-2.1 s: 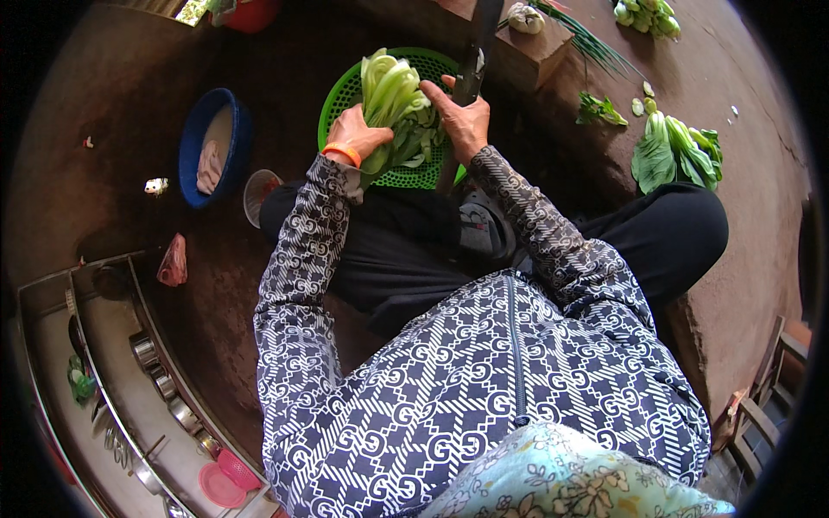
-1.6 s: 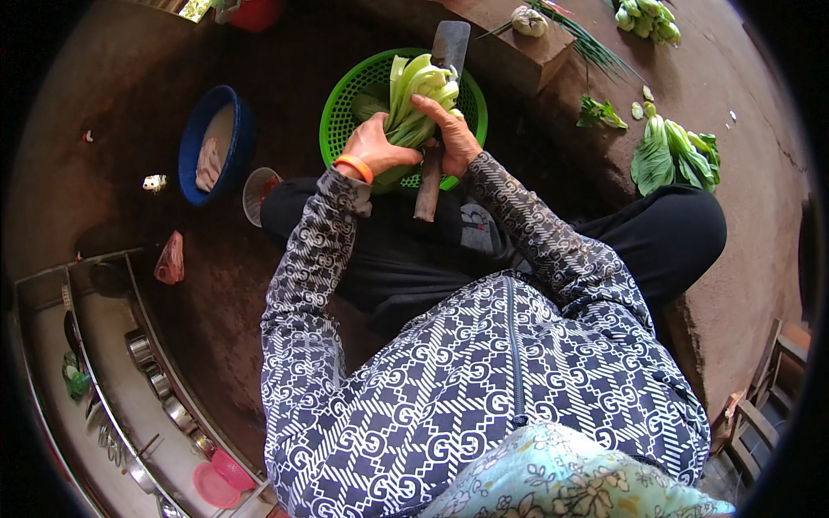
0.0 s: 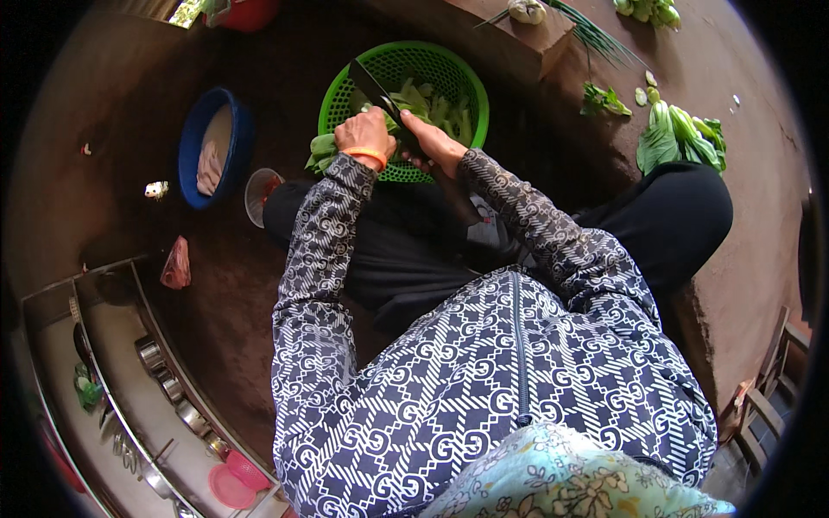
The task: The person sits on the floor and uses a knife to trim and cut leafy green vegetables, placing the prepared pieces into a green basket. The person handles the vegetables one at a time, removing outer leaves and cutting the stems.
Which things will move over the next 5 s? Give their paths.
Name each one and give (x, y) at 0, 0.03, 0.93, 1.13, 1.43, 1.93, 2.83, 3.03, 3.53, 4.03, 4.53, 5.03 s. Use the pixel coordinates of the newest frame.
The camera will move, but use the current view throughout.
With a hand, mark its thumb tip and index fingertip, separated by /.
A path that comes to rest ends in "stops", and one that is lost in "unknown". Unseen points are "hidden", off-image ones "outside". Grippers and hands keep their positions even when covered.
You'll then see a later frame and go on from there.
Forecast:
large dark cleaver with wooden handle: (392, 113) (394, 111) (469, 69) (510, 93) (629, 133) (716, 179) (736, 204) (734, 201) (732, 197) (723, 193) (682, 164) (608, 145)
bunch of split bok choy: (356, 140) (357, 138) (338, 110) (386, 140) (399, 138) stops
pale bok choy stem piece: hidden hidden hidden hidden hidden hidden (420, 92) (421, 78) (410, 79) (415, 88) (466, 67) (570, 158)
left hand: (382, 135)/(371, 125) (383, 136)/(372, 124) (378, 123)/(372, 84) (419, 138)/(424, 103) (444, 138)/(449, 123) (410, 116)/(405, 113) (411, 89)/(414, 91) (412, 75)/(420, 73) (401, 64)/(406, 73) (413, 87)/(413, 83) (439, 63)/(449, 57) (551, 154)/(556, 138)
right hand: (404, 107)/(395, 139) (405, 107)/(396, 137) (477, 47)/(445, 62) (524, 40)/(478, 57) (654, 86)/(610, 90) (746, 139)/(717, 109) (777, 176)/(754, 141) (776, 179)/(754, 142) (775, 179)/(749, 142) (766, 165)/(735, 129) (669, 130)/(659, 109) (567, 172)/(573, 152)

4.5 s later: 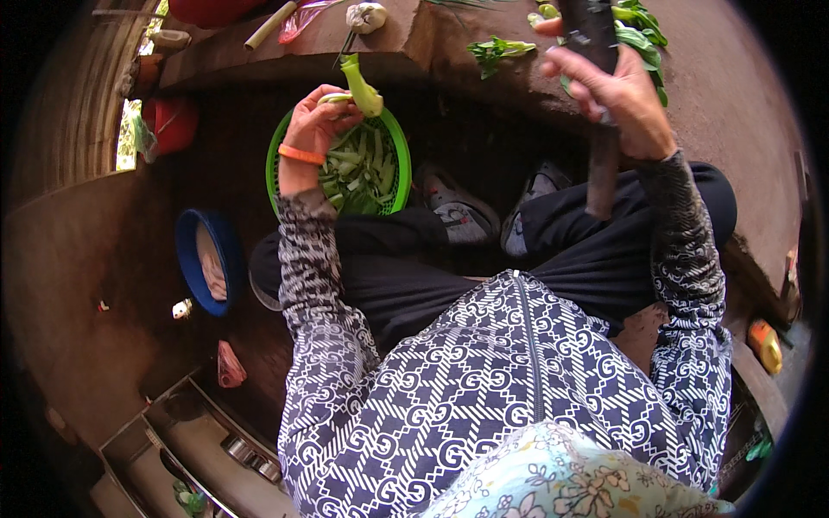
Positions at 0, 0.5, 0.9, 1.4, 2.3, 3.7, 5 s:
large dark cleaver with wooden handle: (596, 65) (511, 93) (513, 94) (576, 85) (615, 95) (460, 32) (586, 27)
pale bok choy stem piece: (361, 93) (483, 128) (485, 113) (510, 81) (573, 43) (493, 77) hidden
head of bok choy: (628, 45) (628, 45) (628, 45) (628, 45) (628, 45) (628, 45) (583, 71)
left hand: (335, 104)/(342, 94) (464, 135)/(465, 115) (476, 131)/(469, 98) (433, 114)/(430, 100) (328, 182)/(315, 164) (495, 77)/(503, 92) (375, 145)/(360, 131)
right hand: (557, 39)/(542, 23) (483, 145)/(482, 121) (482, 129)/(485, 128) (531, 63)/(525, 63) (595, 42)/(572, 36) (517, 104)/(491, 34) (599, 48)/(608, 37)

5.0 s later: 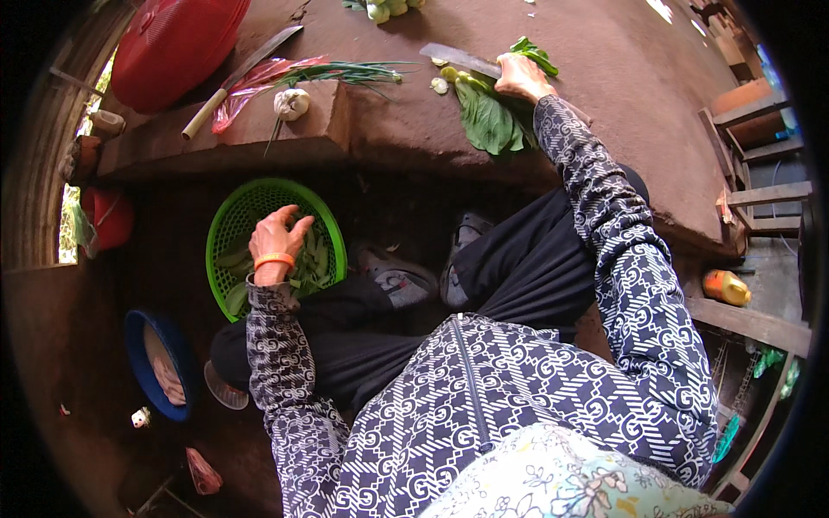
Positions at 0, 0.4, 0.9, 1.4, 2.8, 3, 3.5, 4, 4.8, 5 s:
large dark cleaver with wooden handle: (482, 67) (505, 36) (376, 91) (349, 163) (385, 120) (349, 137) (348, 153) (482, 61) (380, 95) (375, 111)
head of bok choy: (486, 110) (486, 88) (370, 167) (372, 182) (369, 175) (372, 182) (375, 193) (359, 181) (333, 171) (352, 168)
head of bok choy: hidden hidden (448, 118) (448, 118) (448, 118) (448, 118) (448, 118) (484, 108) (348, 159) (358, 163)
left hand: (308, 219)/(293, 209) (340, 162)/(349, 155) (366, 138)/(373, 134) (380, 164)/(374, 146) (381, 187)/(390, 176) (387, 196)/(387, 196) (391, 206)/(409, 180) (384, 166)/(396, 167) (319, 154)/(358, 136) (386, 163)/(374, 145)
right hand: (496, 83)/(504, 71) (476, 41)/(479, 36) (387, 133)/(385, 102) (379, 189)/(377, 128) (414, 90)/(358, 140) (386, 133)/(381, 187) (385, 141)/(419, 205) (491, 86)/(505, 77) (387, 153)/(377, 144) (391, 170)/(384, 159)

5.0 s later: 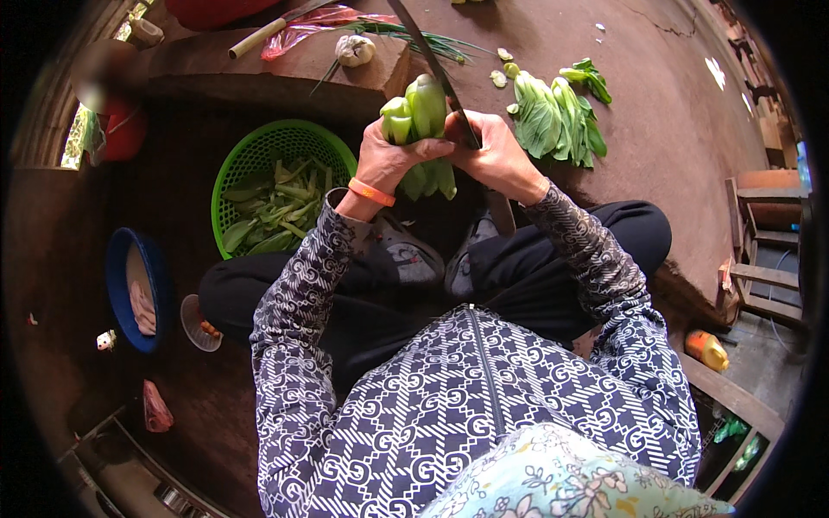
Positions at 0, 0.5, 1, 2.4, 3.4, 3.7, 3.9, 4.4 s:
large dark cleaver with wooden handle: (443, 84) (397, 120) (403, 111) (488, 83) (478, 92) (401, 120) (406, 120) (558, 84)
head of bok choy: (402, 133) (388, 139) (394, 142) (399, 135) (401, 152) (404, 170) (402, 169) (376, 137)
head of bok choy: (429, 127) (425, 107) (421, 133) (430, 120) (434, 147) (435, 170) (436, 172) (400, 130)
left hand: (441, 137)/(432, 117) (420, 140)/(412, 117) (427, 155)/(423, 134) (433, 151)/(432, 124) (424, 178)/(435, 151) (426, 202)/(440, 172) (417, 202)/(438, 163) (411, 142)/(415, 131)
right hand: (443, 145)/(438, 133) (434, 175)/(438, 74) (441, 155)/(440, 98) (529, 63)/(473, 135) (524, 78)/(495, 167) (444, 142)/(422, 185) (473, 121)/(424, 143) (536, 91)/(555, 89)

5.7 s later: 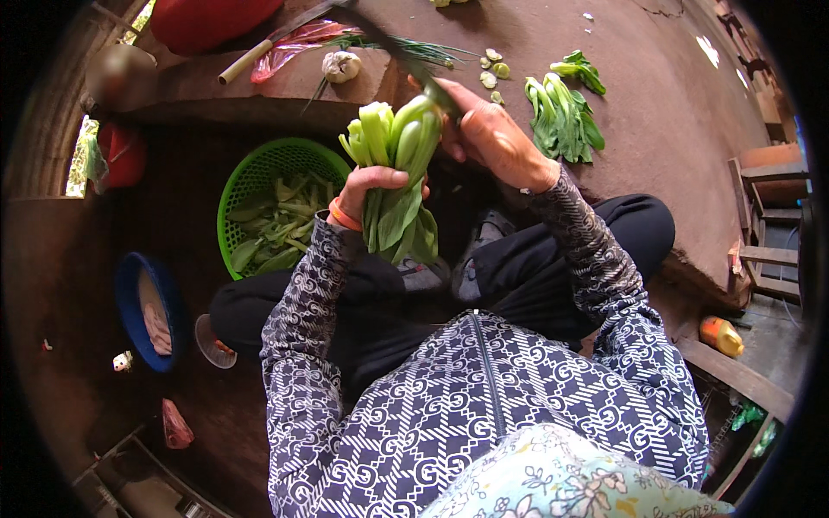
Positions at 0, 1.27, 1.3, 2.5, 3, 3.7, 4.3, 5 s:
large dark cleaver with wooden handle: (421, 75) (519, 59) (512, 59) (530, 77) (512, 76) (395, 103) (399, 108) (390, 114)
head of bok choy: (380, 162) (366, 143) (363, 145) (377, 137) (377, 145) (377, 162) (363, 167) (366, 170)
head of bok choy: (414, 155) (397, 134) (394, 134) (407, 114) (411, 127) (406, 150) (393, 158) (399, 164)
left hand: (393, 176)/(424, 154) (410, 158)/(407, 124) (407, 155)/(404, 123) (401, 155)/(393, 129) (394, 161)/(392, 131) (398, 201)/(406, 150) (379, 214)/(399, 175) (369, 210)/(405, 172)
right hand: (455, 118)/(422, 83) (518, 51)/(517, 51) (517, 51)/(507, 52) (559, 50)/(492, 65) (521, 64)/(493, 30) (442, 146)/(422, 91) (443, 142)/(417, 84) (432, 149)/(408, 94)

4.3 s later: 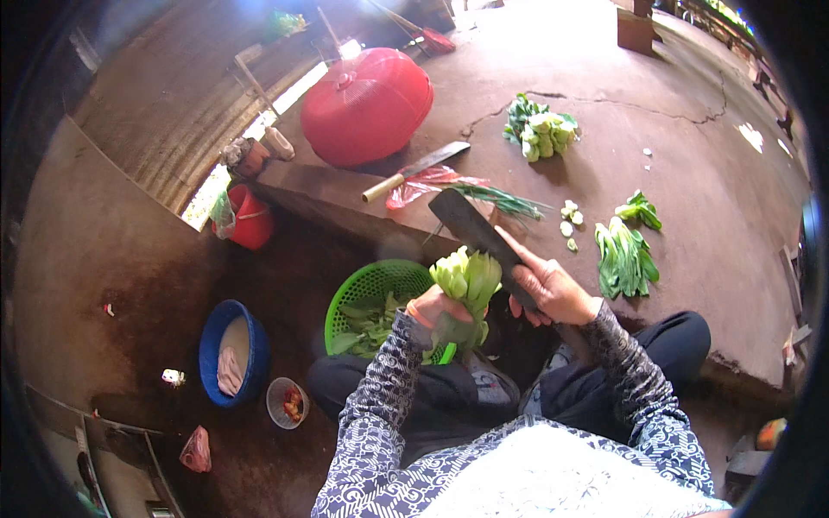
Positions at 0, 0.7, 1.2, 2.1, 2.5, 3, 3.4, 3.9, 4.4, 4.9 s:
large dark cleaver with wooden handle: (490, 246) (483, 249) (485, 245) (505, 238) (550, 230) (527, 234) (543, 228) (436, 241) (497, 232) (453, 227)
head of bok choy: (460, 287) (462, 289) (460, 284) (478, 270) (481, 273) (479, 266) (467, 269) (447, 310) (448, 306) (443, 312)
head of bok choy: (482, 282) (485, 287) (482, 280) (495, 252) (500, 254) (497, 247) (489, 247) hidden hidden hidden
left hand: (466, 324)/(485, 298) (459, 318)/(490, 295) (460, 311)/(488, 286) (493, 282)/(486, 256) (489, 283)/(482, 257) (493, 284)/(490, 259) (488, 291)/(482, 265) (464, 316)/(470, 291) (489, 313)/(495, 298) (466, 324)/(469, 301)
right hand: (516, 272)/(502, 230) (508, 276)/(496, 236) (512, 275)/(502, 231) (514, 259)/(510, 219) (547, 230)/(545, 188) (537, 245)/(533, 202) (543, 234)/(534, 210) (459, 277)/(472, 242) (488, 231)/(478, 240) (466, 267)/(485, 245)

